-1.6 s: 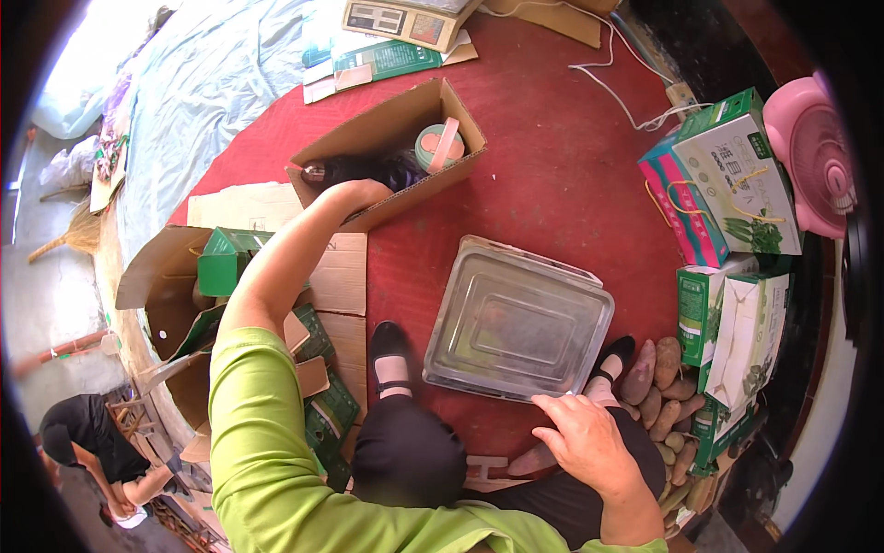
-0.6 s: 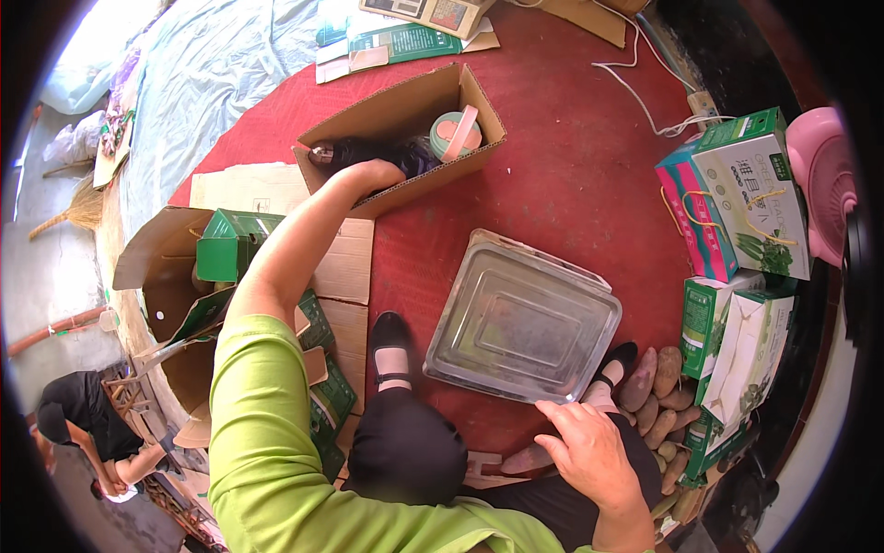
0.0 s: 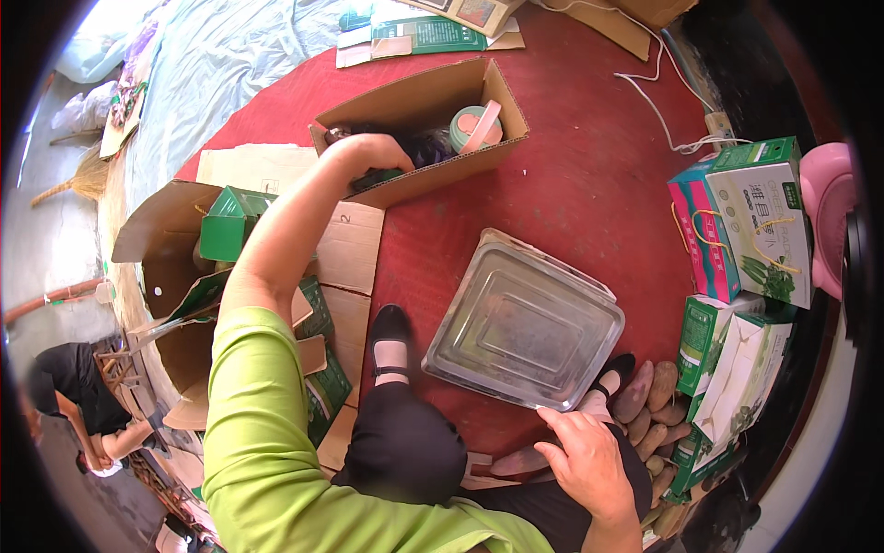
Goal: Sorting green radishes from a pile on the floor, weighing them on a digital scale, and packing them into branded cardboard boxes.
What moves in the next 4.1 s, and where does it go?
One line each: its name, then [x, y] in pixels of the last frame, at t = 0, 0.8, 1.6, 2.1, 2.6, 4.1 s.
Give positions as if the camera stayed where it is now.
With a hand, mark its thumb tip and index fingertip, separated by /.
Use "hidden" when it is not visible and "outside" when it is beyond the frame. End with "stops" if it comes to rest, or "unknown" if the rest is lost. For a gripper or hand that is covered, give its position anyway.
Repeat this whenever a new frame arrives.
phone with blue-green case: [373, 177] [376, 151] [378, 158] hidden hidden hidden
left hand: [408, 171]/[403, 171] [397, 137]/[386, 140] [395, 154]/[388, 150] [390, 171]/[382, 162] [386, 161]/[377, 159] [541, 531]/[576, 517]

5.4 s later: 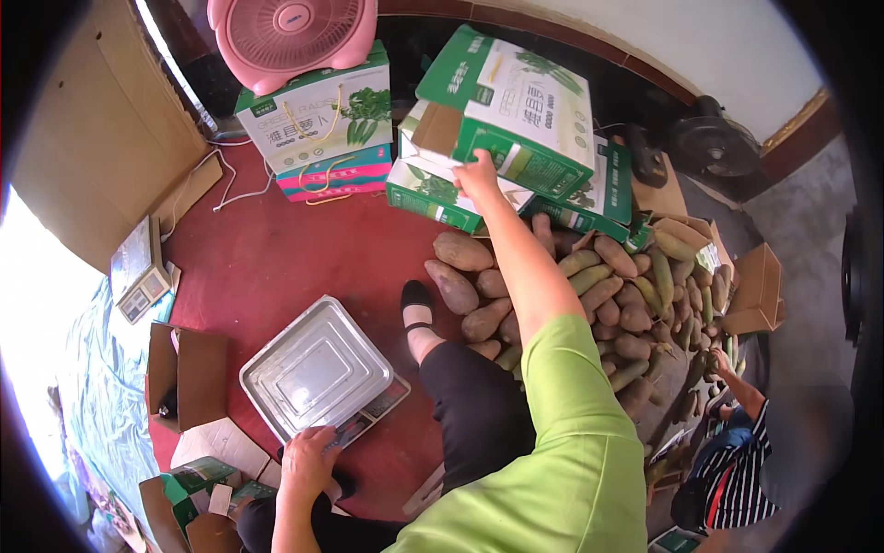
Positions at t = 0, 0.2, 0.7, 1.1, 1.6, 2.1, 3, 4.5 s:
green and white radish gift box: [514, 111] [541, 123] [485, 159] [262, 367] [289, 419] [298, 419] [296, 409] [280, 413]
green radish: hidden hidden hidden hidden hidden [518, 381] [518, 383] [440, 339]
left hand: [340, 447]/[334, 426] [341, 443]/[336, 422] [309, 431]/[285, 399] [249, 452]/[234, 440] [252, 455]/[239, 439] [225, 455]/[198, 433] [226, 458]/[212, 455] [234, 470]/[227, 463]
right hand: [463, 163]/[481, 148] [531, 184]/[541, 180] [625, 209]/[627, 210] [408, 310]/[412, 318] [348, 317]/[353, 299] [515, 382]/[515, 384] [525, 379]/[526, 363] [480, 369]/[495, 321]

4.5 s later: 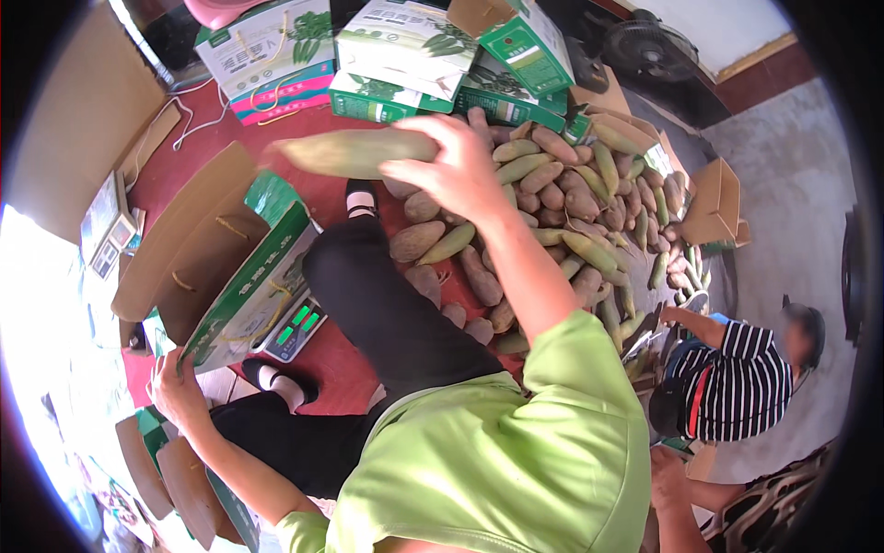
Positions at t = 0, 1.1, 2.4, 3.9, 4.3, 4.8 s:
left hand: [186, 358]/[180, 352] [180, 350]/[174, 344] [177, 356]/[171, 349] [181, 351]/[174, 343] [176, 347]/[169, 340] [172, 347]/[165, 340]
right hand: [389, 172]/[401, 135] [454, 235]/[453, 233] [498, 233]/[504, 237] [383, 185]/[381, 174] [485, 329]/[487, 331] [523, 323]/[536, 311]

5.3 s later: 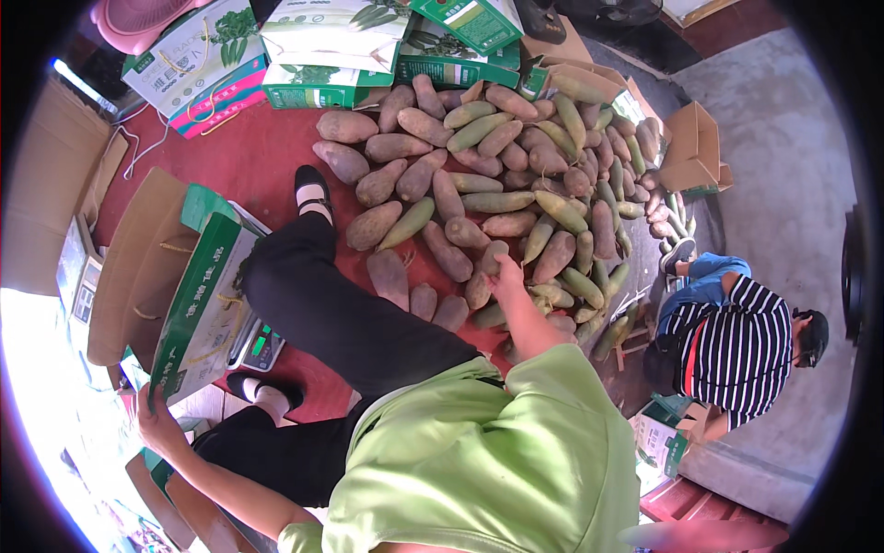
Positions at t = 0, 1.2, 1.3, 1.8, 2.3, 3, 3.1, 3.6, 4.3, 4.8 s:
green and white radish gift box: [177, 288] [169, 291] [175, 285] [176, 289] [180, 285] [165, 294] [164, 297] [163, 308] [168, 301] [176, 285]
green radish: [406, 223] [406, 223] [406, 223] [406, 223] [406, 223] [397, 237] [391, 237] [163, 201] hidden hidden
right hand: [495, 256]/[497, 259] [188, 201]/[180, 194] [241, 185]/[233, 177] [431, 275]/[428, 270] [402, 228]/[408, 231] [419, 223]/[423, 229] [419, 223]/[423, 226] [270, 164]/[263, 122] [197, 227]/[184, 209] [406, 303]/[403, 300]

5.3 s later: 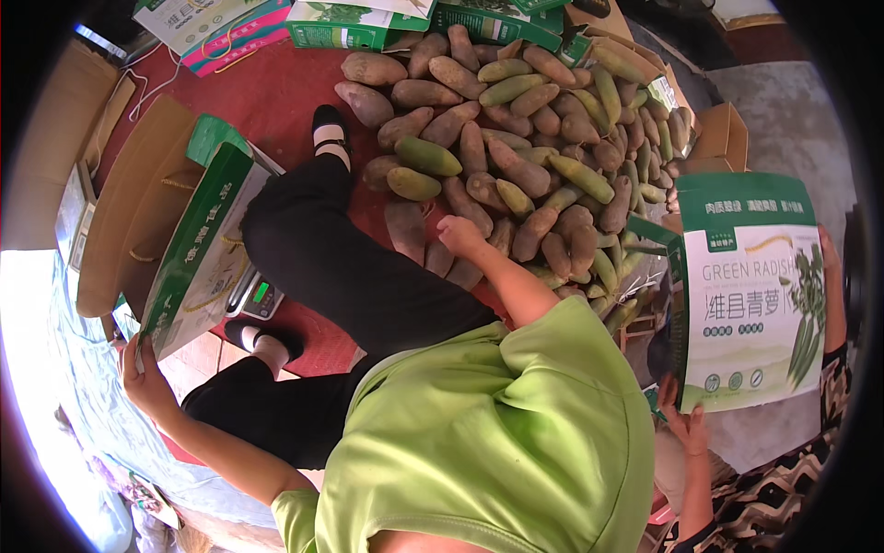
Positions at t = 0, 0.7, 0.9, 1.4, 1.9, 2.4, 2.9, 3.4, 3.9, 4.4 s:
green and white radish gift box: [177, 232] [178, 218] [173, 227] [162, 242] [162, 247] [165, 246] [177, 228] [179, 231] [172, 233] [168, 237]
green radish: [413, 182] [398, 180] [408, 194] [470, 147] [191, 106] hidden hidden hidden hidden hidden
left hand: [143, 339]/[138, 332] [144, 340]/[139, 333] [148, 341]/[142, 334] [154, 338]/[148, 332] [155, 337]/[150, 330] [150, 338]/[146, 331] [136, 344]/[136, 335] [109, 363]/[119, 345] [114, 355]/[124, 340] [122, 342]/[130, 333]
right hand: [442, 236]/[442, 228] [399, 195]/[393, 172] [410, 205]/[405, 183] [454, 156]/[467, 135] [174, 123]/[171, 65] [158, 224]/[147, 213] [494, 181]/[496, 160] [511, 207]/[509, 186] [503, 218]/[499, 201] [529, 197]/[530, 176]

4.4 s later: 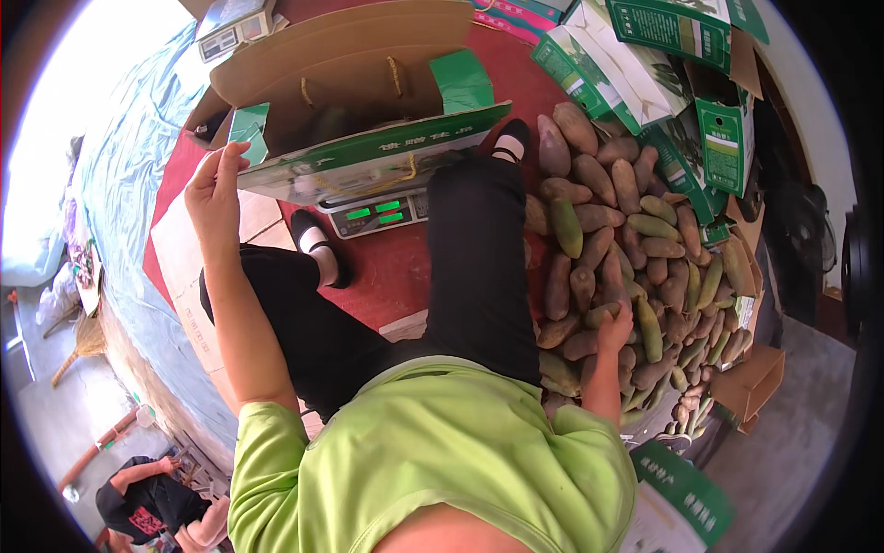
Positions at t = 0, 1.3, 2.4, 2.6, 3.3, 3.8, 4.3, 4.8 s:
green and white radish gift box: [362, 108] [358, 119] [363, 146] [364, 143] [365, 135] [365, 137] [356, 149] [360, 151]
green radish: [566, 225] [565, 215] [560, 209] [559, 218] [596, 189] [513, 151] [372, 111] [372, 111]
left hand: [231, 145]/[243, 146] [229, 147]/[238, 142] [224, 143]/[232, 139] [223, 143]/[232, 138] [229, 143]/[237, 138] [232, 138]/[240, 133] [217, 140]/[224, 136] [209, 143]/[218, 138]
right hand: [608, 314]/[620, 299] [552, 225]/[554, 216] [551, 227]/[572, 199] [550, 233]/[565, 205] [606, 192]/[630, 185] [464, 38]/outside [593, 202]/[598, 192] [582, 308]/[592, 303]

